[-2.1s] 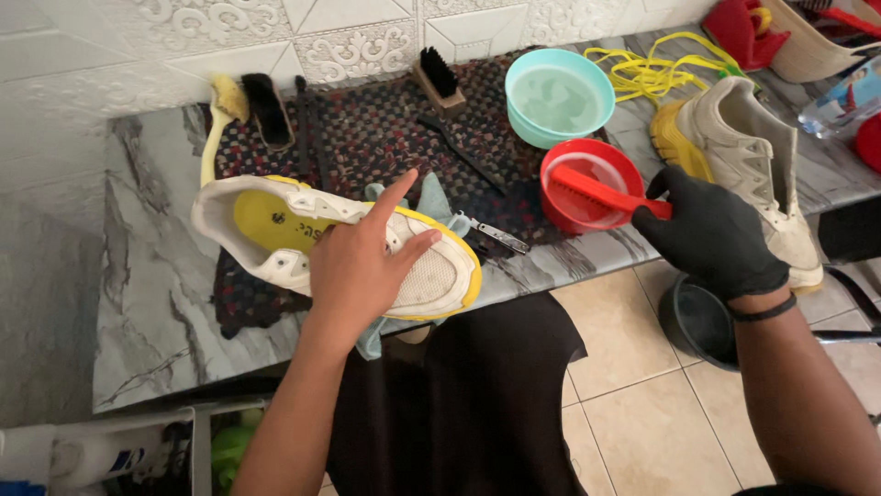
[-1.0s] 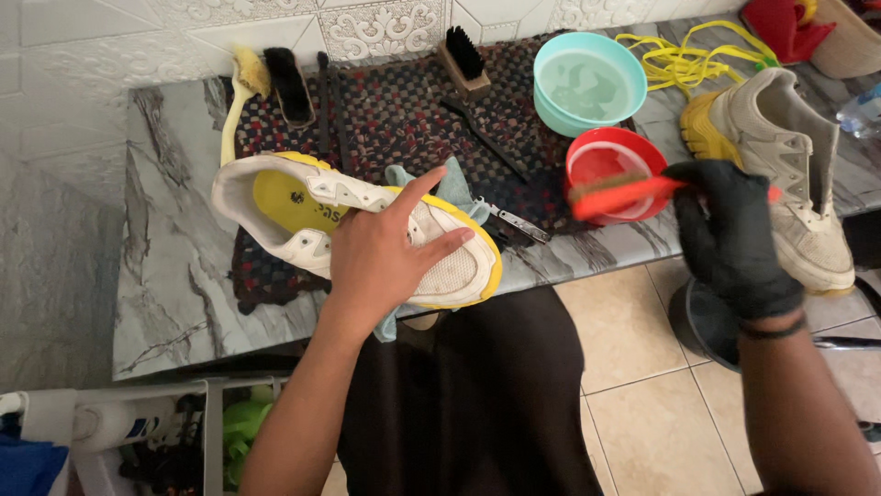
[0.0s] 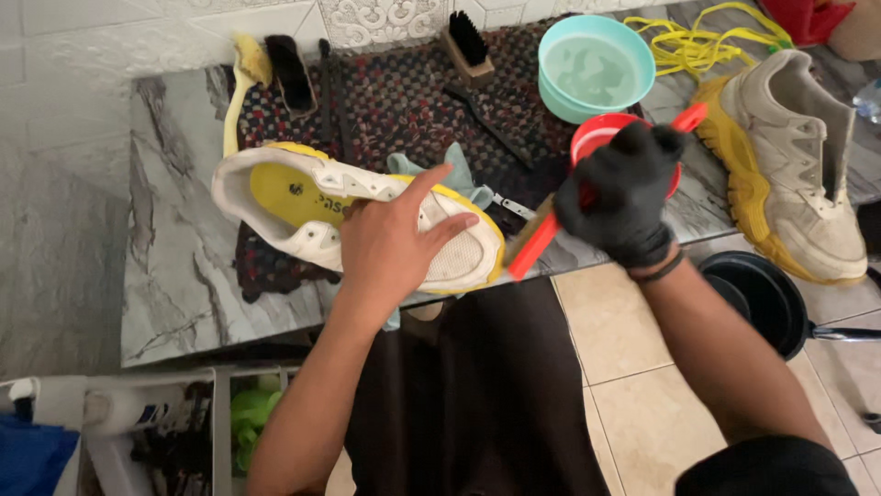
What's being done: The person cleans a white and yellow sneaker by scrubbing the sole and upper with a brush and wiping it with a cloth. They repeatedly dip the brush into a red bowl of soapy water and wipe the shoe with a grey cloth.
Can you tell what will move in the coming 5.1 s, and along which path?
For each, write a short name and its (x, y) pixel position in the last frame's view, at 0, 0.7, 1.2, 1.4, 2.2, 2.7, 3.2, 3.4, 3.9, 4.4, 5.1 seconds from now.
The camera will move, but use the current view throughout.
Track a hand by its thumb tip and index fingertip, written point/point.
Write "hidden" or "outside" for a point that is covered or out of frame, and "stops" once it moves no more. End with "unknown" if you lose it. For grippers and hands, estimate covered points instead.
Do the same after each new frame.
white and yellow sneaker: (355, 214) (355, 222) (228, 258) (202, 283) (208, 270) (227, 263) (425, 174) (441, 183) (431, 183) (426, 190) (389, 222)
red-handled scrub brush: (592, 197) (573, 236) (504, 139) (460, 160) (544, 237) stops
grey cloth: (454, 172) (454, 172) (454, 172) (454, 172) (413, 228) (423, 301) (429, 268) stops
left hand: (474, 230)/(450, 179) (475, 228)/(453, 184) (318, 217)/(235, 193) (287, 233)/(205, 216) (337, 224)/(247, 208) (357, 231)/(278, 201) (510, 251)/(500, 153) (410, 347)/(399, 333) (365, 346)/(355, 341) (278, 363)/(270, 359) (387, 448)/(332, 377)
right hand: (558, 194)/(581, 192) (536, 238)/(552, 242) (495, 181)/(515, 139) (459, 180)/(470, 147) (407, 266)/(410, 234) (413, 234)/(401, 174) (512, 210)/(483, 207) (530, 235)/(487, 209) (531, 229)/(511, 206) (539, 231)/(512, 209) (524, 252)/(445, 235)

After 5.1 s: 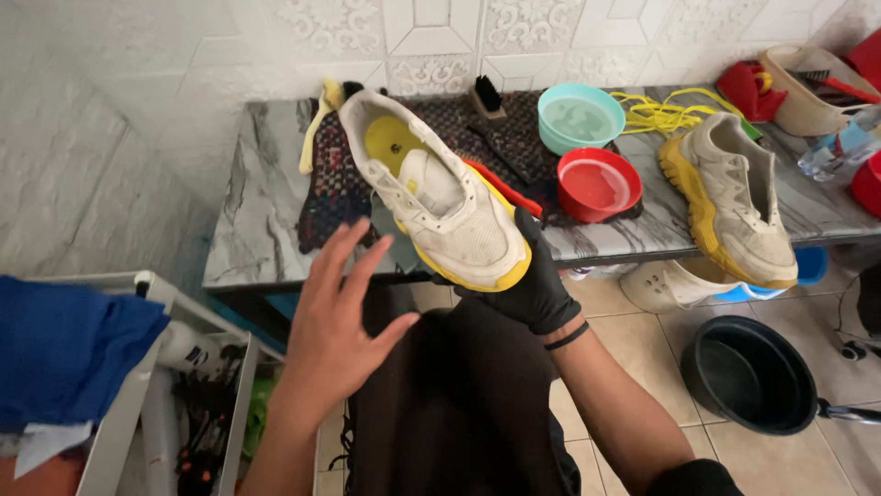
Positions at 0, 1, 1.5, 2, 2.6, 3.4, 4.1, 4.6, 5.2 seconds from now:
white and yellow sneaker: (434, 196) (384, 179) (347, 212) (345, 204) (362, 214) (361, 199) (389, 204) (387, 208) (380, 204)
red-handled scrub brush: (496, 182) (496, 182) (496, 182) (496, 182) (496, 182) (592, 89) (623, 138) (604, 115) (489, 62)
left hand: (415, 320)/(393, 248) (419, 240)/(395, 220) (412, 254)/(387, 230) (403, 209)/(376, 223) (423, 217)/(398, 227) (422, 204)/(391, 216) (444, 183)/(402, 189) (444, 186)/(403, 194) (446, 178)/(411, 203)
right hand: (522, 221)/(470, 215) (527, 234)/(509, 230) (540, 315)/(553, 354) (569, 319)/(564, 304) (601, 341)/(587, 334) (605, 144)/(619, 142) (648, 201)/(667, 197) (657, 184)/(654, 177) (496, 137)/(514, 143)

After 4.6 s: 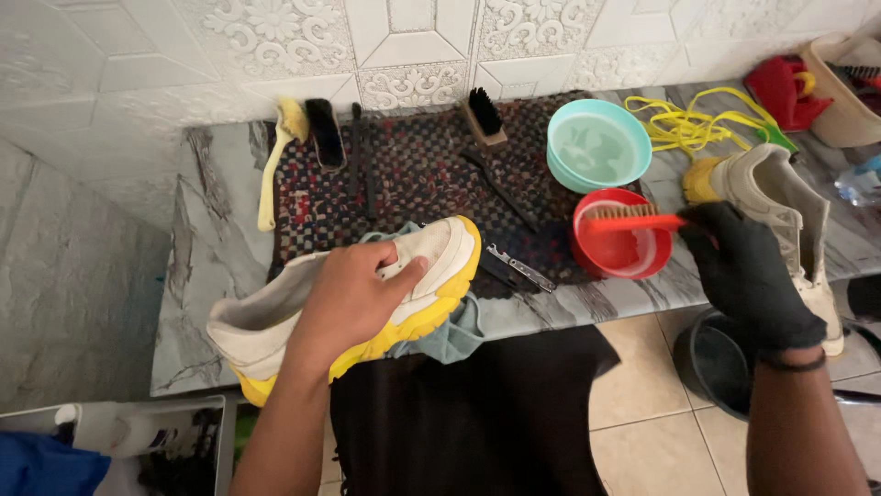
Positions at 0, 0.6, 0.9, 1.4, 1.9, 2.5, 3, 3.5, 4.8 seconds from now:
white and yellow sneaker: (351, 310) (342, 305) stops
red-handled scrub brush: (654, 220) (509, 198) (496, 211) (512, 190) (491, 224) (491, 224) (521, 202) (479, 253) (517, 226)
left hand: (425, 267)/(371, 289) (427, 261)/(383, 295) (417, 251)/(377, 284) (412, 249)/(374, 283) (413, 249)/(373, 281) (416, 245)/(375, 281) (420, 244)/(383, 281) (420, 240)/(386, 280) (424, 243)/(394, 280)
right hand: (686, 237)/(681, 225) (489, 192)/(512, 201) (485, 192)/(500, 202) (496, 186)/(505, 198) (473, 208)/(494, 221) (475, 210)/(491, 219) (492, 200)/(508, 209) (468, 239)/(477, 240) (498, 220)/(513, 234)

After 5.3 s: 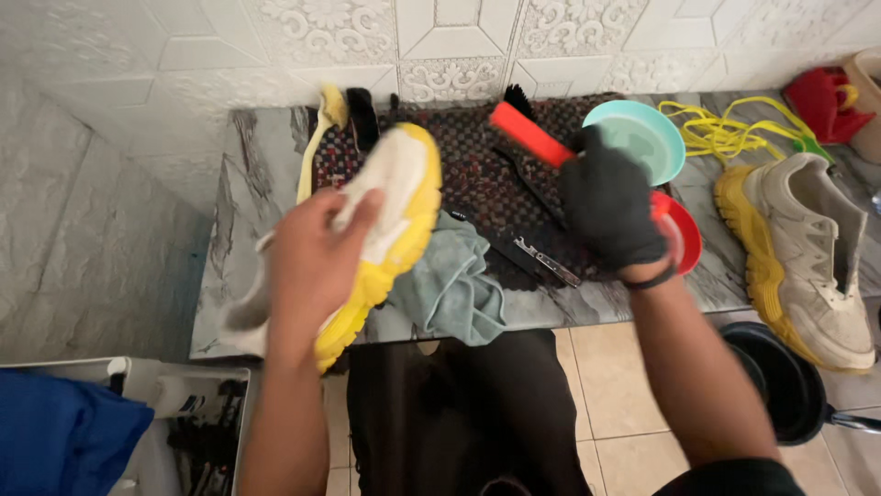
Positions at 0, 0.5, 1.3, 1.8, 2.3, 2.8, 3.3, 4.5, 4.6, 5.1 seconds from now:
white and yellow sneaker: (351, 248) (361, 240) (406, 273) (405, 292) (433, 326) (433, 276) (451, 272) (472, 267) stops
red-handled scrub brush: (557, 154) (511, 210) (511, 210) (511, 210) (511, 210) (507, 206) (656, 134) (683, 240) (681, 248) (681, 196)
grey cloth: (452, 282) (448, 285) (491, 280) (463, 300) (433, 160) (359, 209) stops
left hand: (384, 208)/(366, 237) (366, 257)/(344, 269) (439, 296)/(409, 315) (419, 286)/(396, 307) (435, 328)/(400, 349) (423, 265)/(416, 232) (441, 244)/(434, 219) (481, 248)/(449, 215) (479, 249)/(449, 215) (474, 252)/(456, 221)
right hand: (566, 169)/(576, 172) (448, 275)/(457, 250) (477, 232)/(493, 211) (462, 281)/(473, 255) (450, 154)/(443, 140) (511, 229)/(521, 217) (662, 161)/(678, 148) (698, 276)/(708, 257) (699, 280)/(708, 261) (694, 219)/(697, 210)

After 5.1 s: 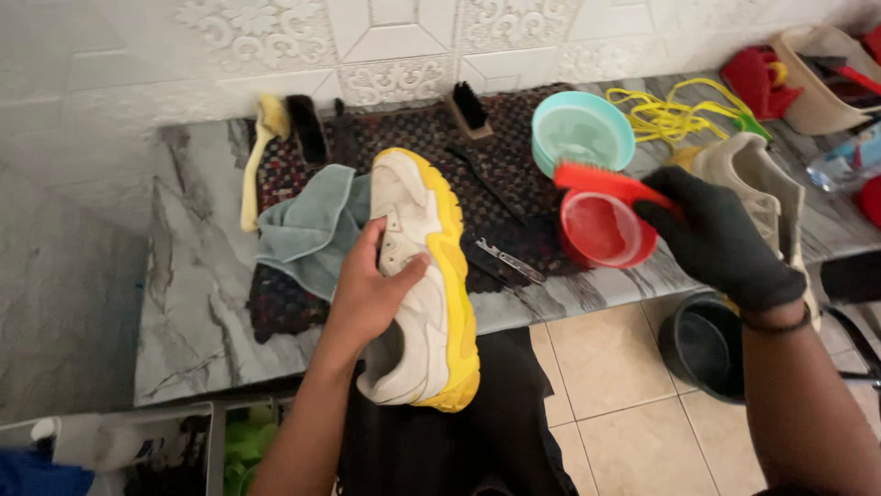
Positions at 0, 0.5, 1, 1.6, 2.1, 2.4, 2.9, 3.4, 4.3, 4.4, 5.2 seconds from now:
white and yellow sneaker: (423, 282) (414, 281) (414, 279) (414, 278) (392, 281) (388, 285) (383, 288) (388, 285) (393, 290) stops
red-handled scrub brush: (626, 189) (478, 122) (437, 109) (439, 125) (442, 109) (417, 121) (400, 161) (425, 128) (434, 134) (416, 180) (454, 154)
left hand: (427, 263)/(407, 231) (417, 262)/(403, 234) (422, 262)/(402, 230) (422, 261)/(401, 229) (387, 271)/(377, 241) (378, 272)/(372, 245) stops
right hand: (641, 210)/(643, 200) (462, 129)/(495, 130) (435, 126)/(457, 128) (431, 150)/(452, 143) (422, 136)/(448, 134) (399, 183)/(431, 185) (389, 169)/(422, 173) (415, 131)/(441, 148) (418, 112)/(456, 141) (419, 150)/(440, 175) (444, 130)/(471, 167)

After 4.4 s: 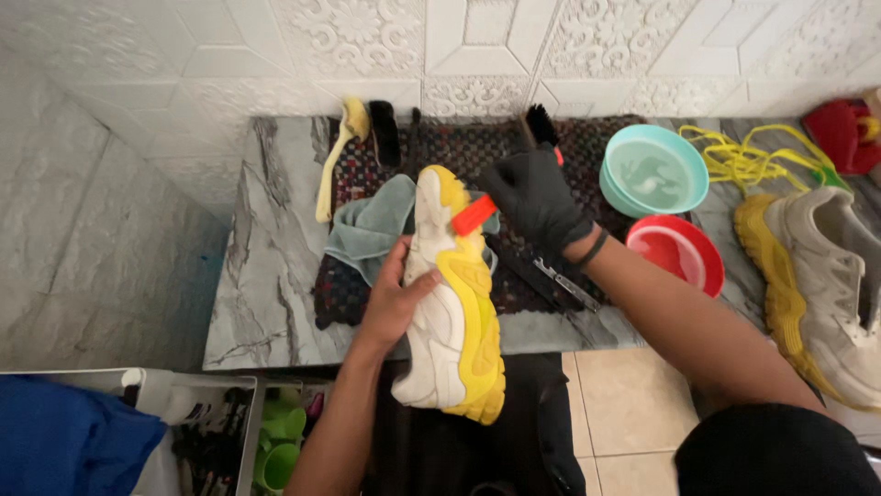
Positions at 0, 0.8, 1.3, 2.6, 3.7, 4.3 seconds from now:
red-handled scrub brush: (502, 197) (547, 175) (524, 211) (532, 197) (505, 216) (534, 193)
left hand: (449, 282)/(440, 253) (447, 284)/(439, 252) (437, 284)/(429, 252) stops
right hand: (498, 168)/(514, 194) (529, 153)/(549, 190) (510, 190)/(525, 213) (523, 175)/(528, 210) (507, 175)/(523, 204) (527, 155)/(533, 194)

